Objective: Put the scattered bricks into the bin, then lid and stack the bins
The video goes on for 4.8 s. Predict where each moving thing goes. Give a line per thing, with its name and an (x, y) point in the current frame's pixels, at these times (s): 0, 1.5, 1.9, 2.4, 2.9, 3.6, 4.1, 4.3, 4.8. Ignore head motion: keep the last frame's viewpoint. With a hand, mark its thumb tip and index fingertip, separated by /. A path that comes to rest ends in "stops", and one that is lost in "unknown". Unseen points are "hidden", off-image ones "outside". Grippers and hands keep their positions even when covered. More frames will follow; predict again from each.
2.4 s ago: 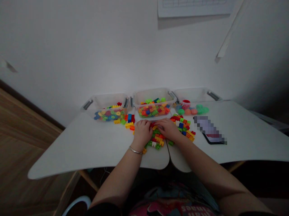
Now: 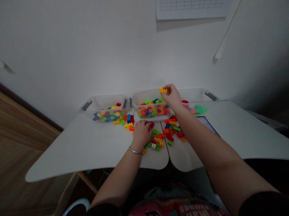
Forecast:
red brick: (152, 125) (152, 125) (156, 126) (158, 125) (159, 118) (164, 87) (154, 96) hidden hidden
right hand: (162, 94)/(162, 89) (158, 127)/(153, 124) (157, 127)/(155, 125) (157, 127)/(156, 124) (159, 121)/(157, 117) (164, 89)/(163, 84) (153, 98)/(154, 97) (155, 96)/(154, 93) (156, 123)/(153, 121)

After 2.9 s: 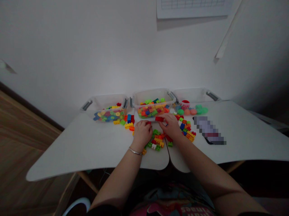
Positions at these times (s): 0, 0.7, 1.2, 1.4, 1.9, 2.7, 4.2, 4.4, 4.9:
red brick: (159, 119) (165, 87) (154, 96) hidden hidden hidden hidden hidden hidden
small red brick: (148, 123) (148, 123) (148, 123) (150, 124) (149, 123) (154, 125) (166, 88) (163, 93) hidden
right hand: (160, 121)/(158, 117) (164, 89)/(164, 84) (153, 98)/(154, 97) (155, 96)/(154, 93) (157, 123)/(153, 121) (156, 128)/(153, 124) (167, 87)/(166, 84) (162, 93)/(159, 91) (166, 95)/(164, 92)

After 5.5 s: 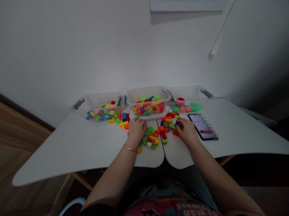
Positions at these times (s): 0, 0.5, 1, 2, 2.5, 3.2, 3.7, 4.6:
orange brick: hidden hidden hidden (158, 127) (161, 122) (172, 96) (157, 90) (157, 99)
bunch of colorful bricks: (151, 139) (153, 135) (150, 128) (148, 127) stops
left hand: (145, 123)/(146, 123) (160, 146)/(163, 134) (154, 128)/(156, 123) (144, 125)/(146, 122) stops
right hand: (177, 125)/(177, 120) (171, 127)/(171, 122) (171, 128)/(170, 123) (159, 128)/(157, 126) (162, 125)/(159, 120) (170, 99)/(172, 95) (157, 91)/(158, 89) (165, 114)/(164, 112)

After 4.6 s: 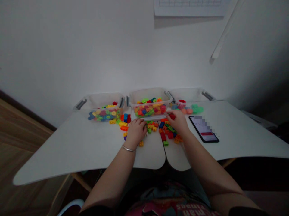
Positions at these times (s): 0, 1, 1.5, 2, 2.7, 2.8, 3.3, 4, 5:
blue brick: (162, 125) (163, 125) (164, 121) (170, 91) (151, 99) stops
left hand: (146, 126)/(147, 123) (145, 126)/(147, 123) (145, 127)/(147, 123) (145, 126)/(147, 124) (145, 127)/(147, 124) (145, 127)/(147, 124) (145, 127)/(147, 123) (145, 127)/(147, 123) (158, 128)/(158, 124)
right hand: (167, 115)/(166, 113) (161, 127)/(163, 121) (163, 124)/(163, 118) (169, 95)/(174, 87) (152, 94)/(153, 86) (154, 95)/(154, 85) (161, 131)/(160, 128) (160, 129)/(159, 125) (160, 129)/(159, 126)

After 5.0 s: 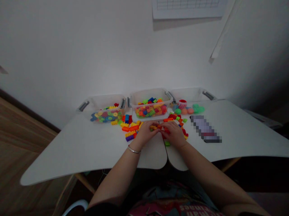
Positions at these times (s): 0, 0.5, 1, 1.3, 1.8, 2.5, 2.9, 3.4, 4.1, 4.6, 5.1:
small orange brick: (153, 127) (137, 101) (136, 101) hidden hidden hidden hidden hidden hidden hidden hidden
small yellow brick: hidden hidden hidden hidden hidden hidden hidden hidden (156, 124) (137, 97) hidden
left hand: (159, 129)/(158, 125) (137, 103)/(136, 99) (139, 102)/(137, 100) (139, 103)/(137, 98) (156, 132)/(158, 127) (155, 131)/(157, 127) (158, 130)/(160, 127) (160, 130)/(160, 125) (155, 127)/(156, 123) (139, 99)/(135, 94) (139, 101)/(139, 99)

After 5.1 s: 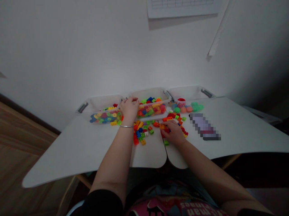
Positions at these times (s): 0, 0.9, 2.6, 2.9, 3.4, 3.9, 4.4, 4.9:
small green brick: hidden hidden (153, 131) (153, 131) (154, 130) (155, 130) (145, 111) (138, 96)
left hand: (137, 101)/(136, 99) (161, 130)/(160, 125) (141, 97)/(142, 95) (156, 113)/(158, 110) (156, 134)/(156, 127) (155, 132)/(156, 129) (146, 113)/(145, 108) (139, 97)/(137, 95)
right hand: (162, 129)/(160, 124) (162, 129)/(159, 125) (165, 127)/(161, 122) (170, 124)/(167, 119) (168, 126)/(164, 123) (167, 126)/(163, 126) (166, 127)/(162, 127) (165, 127)/(161, 128)

